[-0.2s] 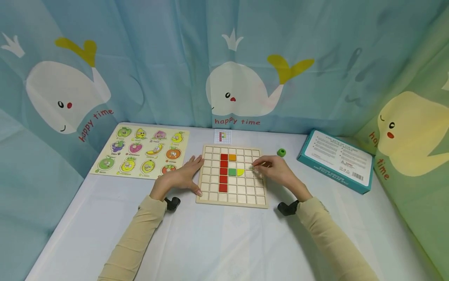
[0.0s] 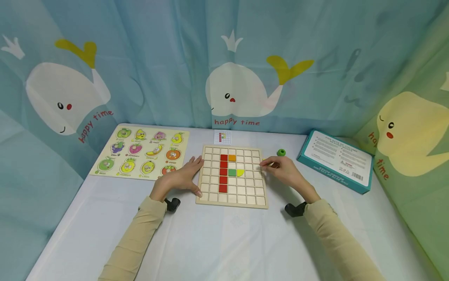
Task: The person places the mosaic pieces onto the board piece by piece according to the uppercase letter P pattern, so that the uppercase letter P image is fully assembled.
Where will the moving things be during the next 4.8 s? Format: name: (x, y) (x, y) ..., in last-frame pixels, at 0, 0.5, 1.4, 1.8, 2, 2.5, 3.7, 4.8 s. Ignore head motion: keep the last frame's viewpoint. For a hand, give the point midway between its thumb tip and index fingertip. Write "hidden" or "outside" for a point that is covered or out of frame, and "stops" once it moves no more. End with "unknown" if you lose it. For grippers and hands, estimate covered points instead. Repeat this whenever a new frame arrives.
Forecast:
yellow square mosaic tile: hidden (267, 162) (267, 162) (267, 163) (268, 163) (264, 161) (241, 165) (241, 166)
right hand: (272, 168) (283, 170) (283, 168) (278, 164) (279, 165) (274, 160) (251, 166) (284, 170)

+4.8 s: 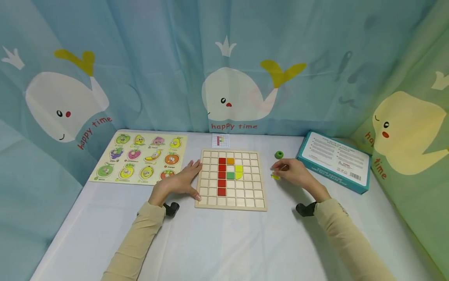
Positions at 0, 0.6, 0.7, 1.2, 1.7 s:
yellow quarter-circle mosaic tile: (276, 176) (271, 173) (270, 172) (259, 167) (246, 162)
right hand: (282, 171) (280, 173) (278, 171) (267, 165) (254, 160)

